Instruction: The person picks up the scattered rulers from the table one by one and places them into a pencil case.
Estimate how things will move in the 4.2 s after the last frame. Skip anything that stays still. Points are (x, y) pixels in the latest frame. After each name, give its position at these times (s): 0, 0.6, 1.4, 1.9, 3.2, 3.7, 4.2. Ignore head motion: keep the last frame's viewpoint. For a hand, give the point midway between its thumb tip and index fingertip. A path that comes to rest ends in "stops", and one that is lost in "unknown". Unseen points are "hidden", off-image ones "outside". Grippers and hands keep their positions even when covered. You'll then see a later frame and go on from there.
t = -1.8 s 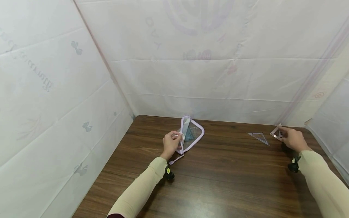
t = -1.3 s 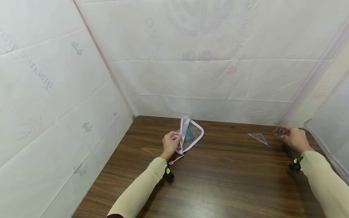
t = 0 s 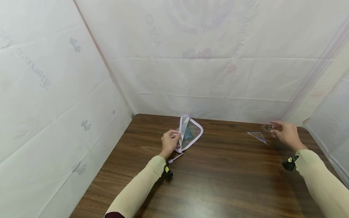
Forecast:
clear pinkish triangle ruler: (268, 128) (256, 127) (239, 126) (229, 126) (208, 125) (200, 125) (195, 126)
right hand: (267, 127) (256, 125) (239, 125) (228, 124) (206, 124) (198, 126) (192, 127)

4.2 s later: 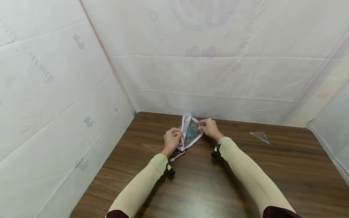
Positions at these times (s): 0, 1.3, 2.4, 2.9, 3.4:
clear pinkish triangle ruler: (197, 125) (191, 128) (190, 129) hidden hidden
right hand: (194, 126) (187, 128) (187, 127) (188, 125) (194, 124)

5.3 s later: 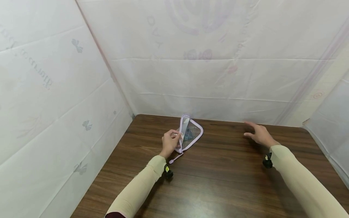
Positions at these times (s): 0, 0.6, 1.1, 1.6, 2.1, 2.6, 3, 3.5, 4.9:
right hand: (241, 129) (248, 130) (251, 132) (253, 134) (253, 135) (254, 136) (255, 136) (256, 134) (255, 133)

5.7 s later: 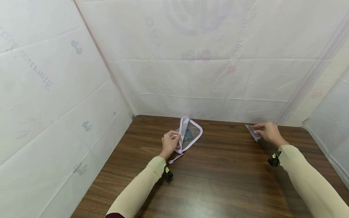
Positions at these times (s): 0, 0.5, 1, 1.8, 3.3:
clear bluish-purple triangle ruler: (254, 131) (249, 130) (240, 129) (224, 127) (196, 127)
right hand: (251, 130) (246, 129) (237, 128) (221, 126) (193, 127)

